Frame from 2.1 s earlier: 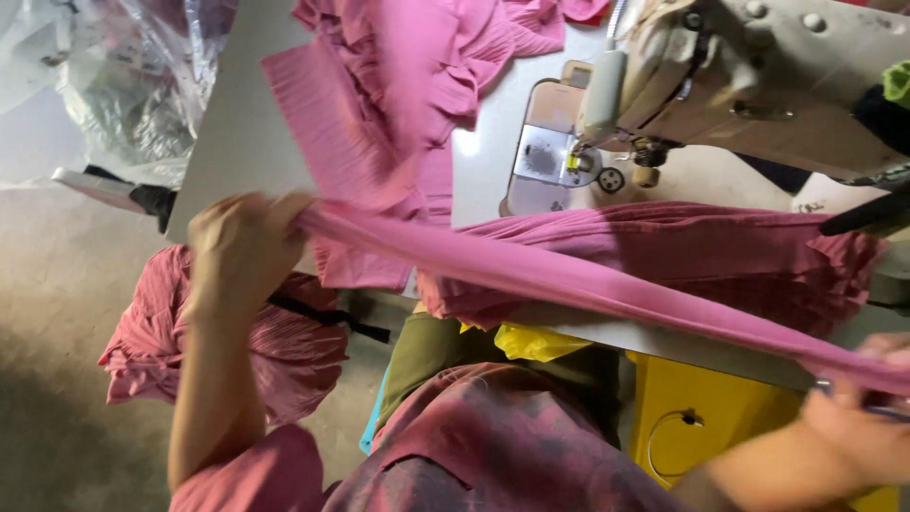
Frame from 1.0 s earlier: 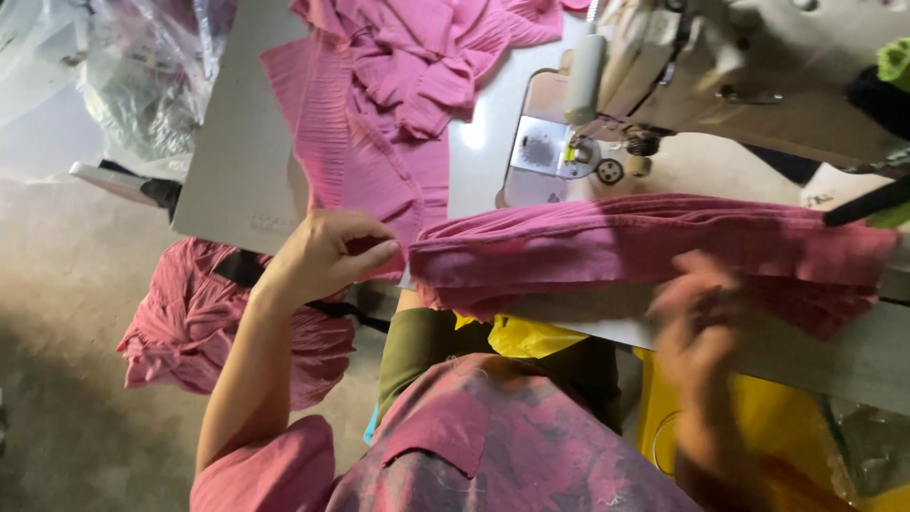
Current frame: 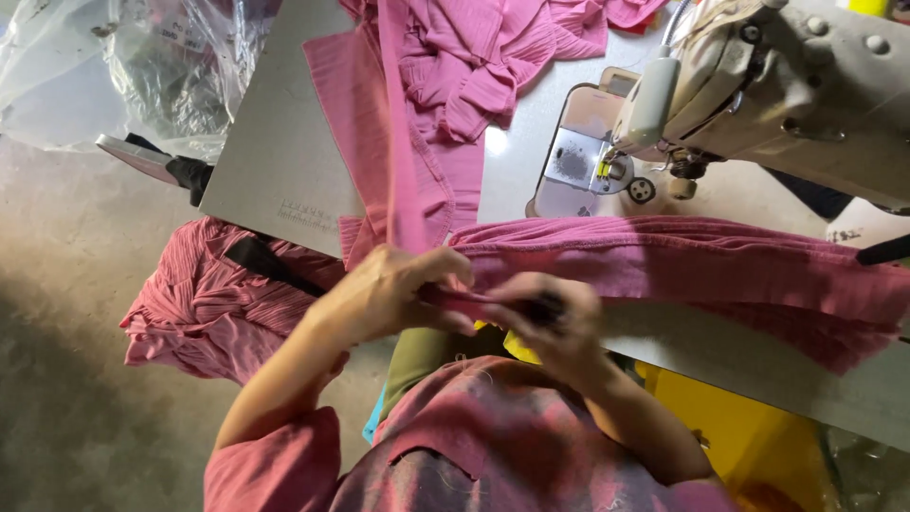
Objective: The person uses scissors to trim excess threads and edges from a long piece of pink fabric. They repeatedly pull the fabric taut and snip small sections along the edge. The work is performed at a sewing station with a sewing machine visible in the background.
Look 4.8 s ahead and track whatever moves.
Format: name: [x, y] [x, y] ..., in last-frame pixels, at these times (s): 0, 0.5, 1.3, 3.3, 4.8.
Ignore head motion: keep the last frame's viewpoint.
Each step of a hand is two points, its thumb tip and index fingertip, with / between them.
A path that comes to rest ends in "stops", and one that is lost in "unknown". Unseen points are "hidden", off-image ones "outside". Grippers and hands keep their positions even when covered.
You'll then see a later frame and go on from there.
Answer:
black thread snips: [535, 309] [637, 318] [817, 336] hidden [459, 296]
pink ribbed fabric strip: [407, 164] [660, 273] [654, 259] hidden hidden
pink ribbed fabric strip: hidden [401, 99] [410, 90] [656, 259] [649, 259]
pink ribbed fabric strip: hidden hidden hidden [439, 95] [398, 105]
left hand: [467, 323]/[476, 283] [426, 272]/[402, 273] [424, 232]/[430, 225] [376, 237]/[376, 227] [407, 242]/[410, 248]
right hand: [491, 312]/[498, 295] outside [825, 334]/[765, 287] outside [456, 257]/[441, 296]

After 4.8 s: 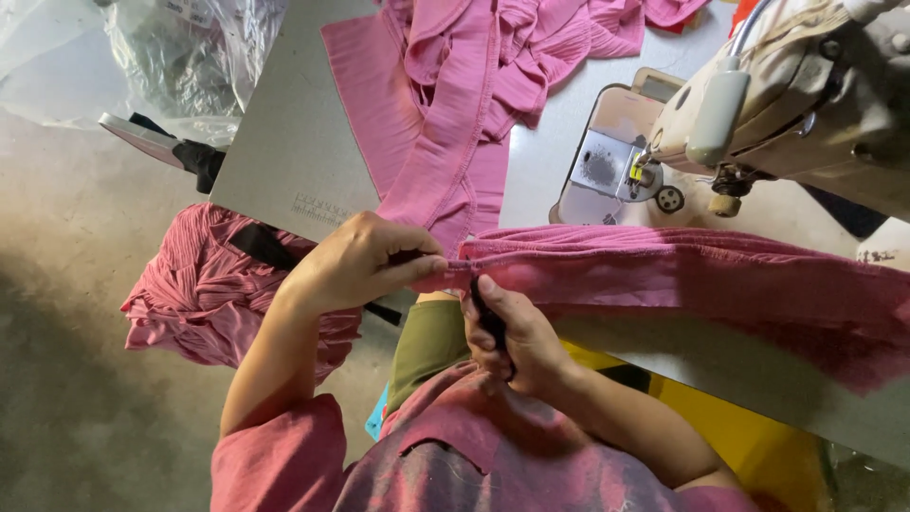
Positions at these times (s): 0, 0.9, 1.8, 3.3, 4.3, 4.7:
black thread snips: [488, 316] hidden hidden [472, 302] [885, 395] [769, 388]
pink ribbed fabric strip: [448, 121] [641, 366] [687, 279] [680, 284] [680, 284] hidden
pink ribbed fabric strip: hidden [428, 123] [428, 113] [417, 123] [649, 345] [697, 292]
pink ribbed fabric strip: hidden hidden hidden hidden [439, 147] [473, 129]
left hand: [441, 262]/[443, 267] [412, 343]/[401, 340] [440, 250]/[442, 243] [440, 269]/[439, 276] [418, 343]/[446, 318] [461, 262]/[459, 261]
right hand: [486, 275]/[468, 314] outside unknown

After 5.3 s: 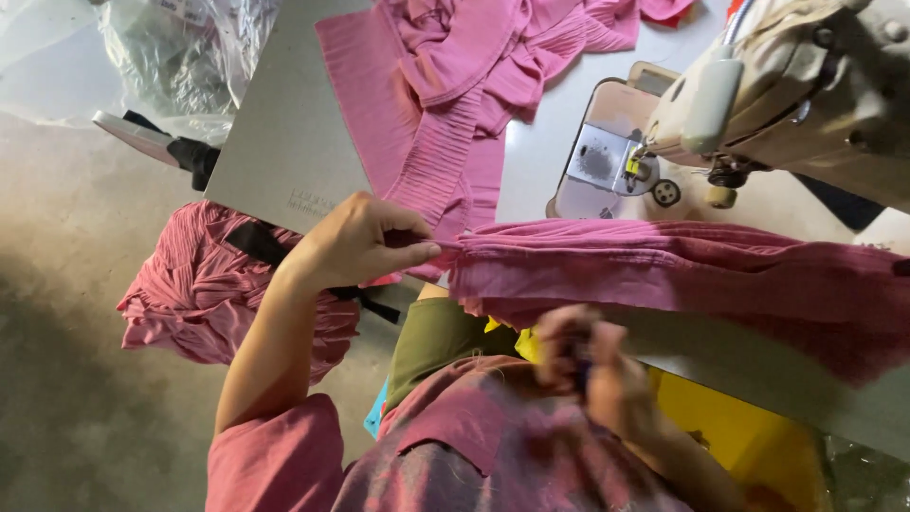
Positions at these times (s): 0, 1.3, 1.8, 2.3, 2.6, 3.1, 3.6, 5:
black thread snips: [579, 363] [484, 304] [529, 349] [726, 309] [830, 288] [485, 335] [486, 302] outside
pink ribbed fabric strip: [448, 128] [421, 138] [432, 162] [687, 276] [682, 278] [675, 275] [675, 275] hidden
pink ribbed fabric strip: hidden hidden hidden [546, 108] [548, 100] [528, 99] [526, 90] [688, 295]
left hand: [436, 252]/[430, 257] [417, 264]/[423, 267] [468, 342]/[462, 338] [466, 260]/[451, 257] [450, 260]/[454, 248] [437, 264]/[436, 258] [439, 261]/[442, 254] [420, 264]/[418, 259]
right hand: [619, 338]/[556, 335] [488, 289]/[463, 304] [484, 355]/[495, 359] outside [832, 294]/[836, 267] [490, 289]/[450, 321] [495, 260]/[464, 294] outside

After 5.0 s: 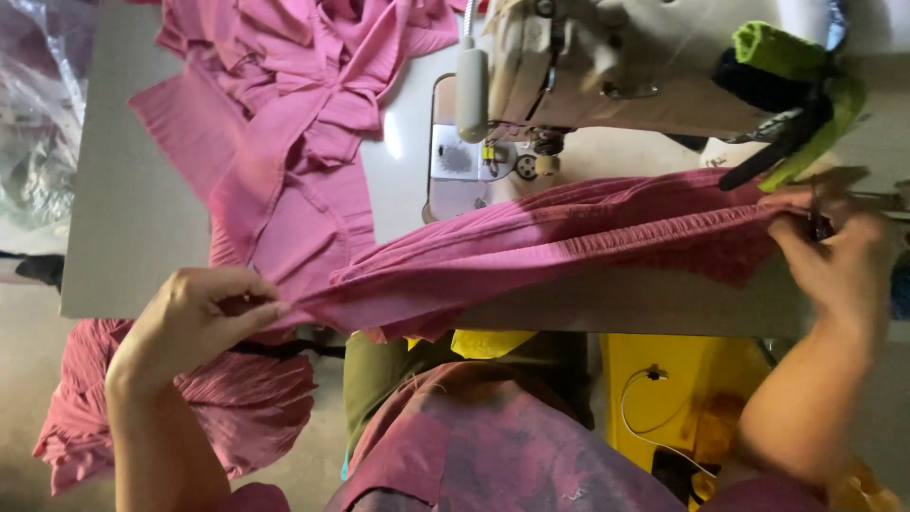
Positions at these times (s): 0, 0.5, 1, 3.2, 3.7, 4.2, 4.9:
black thread snips: [820, 222] [821, 202] hidden hidden hidden [678, 285] [365, 336]
pink ribbed fabric strip: [547, 262] [553, 254] [536, 235] [551, 235] hidden hidden hidden
pink ribbed fabric strip: [270, 149] [263, 151] [254, 155] [631, 374] [561, 235] [550, 238] [550, 238]
pink ribbed fabric strip: hidden hidden hidden [428, 176] [434, 177] [413, 182] [334, 209]
left hand: [284, 315]/[282, 310] [298, 291]/[303, 268] [306, 282]/[309, 260] [545, 417]/[562, 342] [316, 293]/[314, 302] [291, 282]/[304, 259] [265, 343]/[262, 350]
right hand: [778, 215]/[770, 204] [796, 176]/[807, 193] unknown

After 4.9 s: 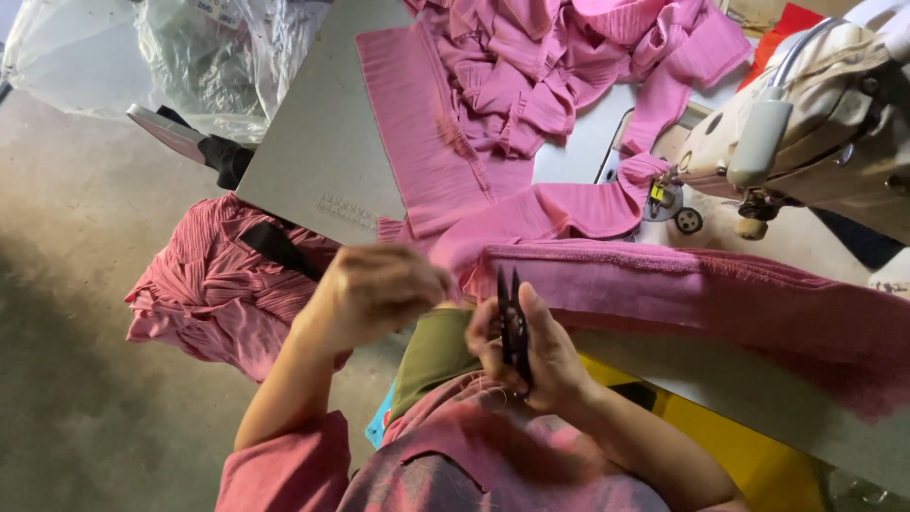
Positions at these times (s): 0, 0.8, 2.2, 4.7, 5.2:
black thread snips: [512, 324] outside [546, 380] hidden hidden
pink ribbed fabric strip: [590, 206] [601, 328] [697, 299] hidden hidden
pink ribbed fabric strip: hidden [481, 133] [571, 186] [729, 318] [727, 304]
left hand: [448, 299]/[445, 303] [328, 181]/[338, 174] [476, 262]/[468, 260] [473, 273]/[477, 246] [437, 250]/[446, 245]
right hand: [526, 283]/[483, 327] [876, 442]/[838, 419] [554, 336]/[507, 368] unknown

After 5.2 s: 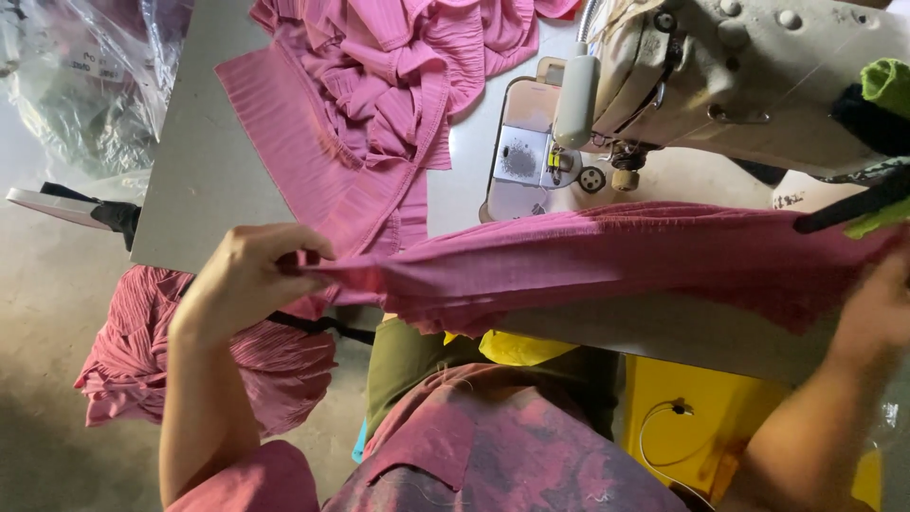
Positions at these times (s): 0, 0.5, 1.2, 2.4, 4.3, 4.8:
black thread snips: hidden hidden [408, 312] [390, 325] hidden hidden
pink ribbed fabric strip: [415, 149] [405, 147] [388, 157] [369, 160] [635, 283] [625, 262]
left hand: [328, 272]/[333, 266] [349, 270]/[349, 252] [354, 270]/[354, 268] [338, 283]/[340, 276] [355, 300]/[350, 282] [354, 264]/[311, 273]

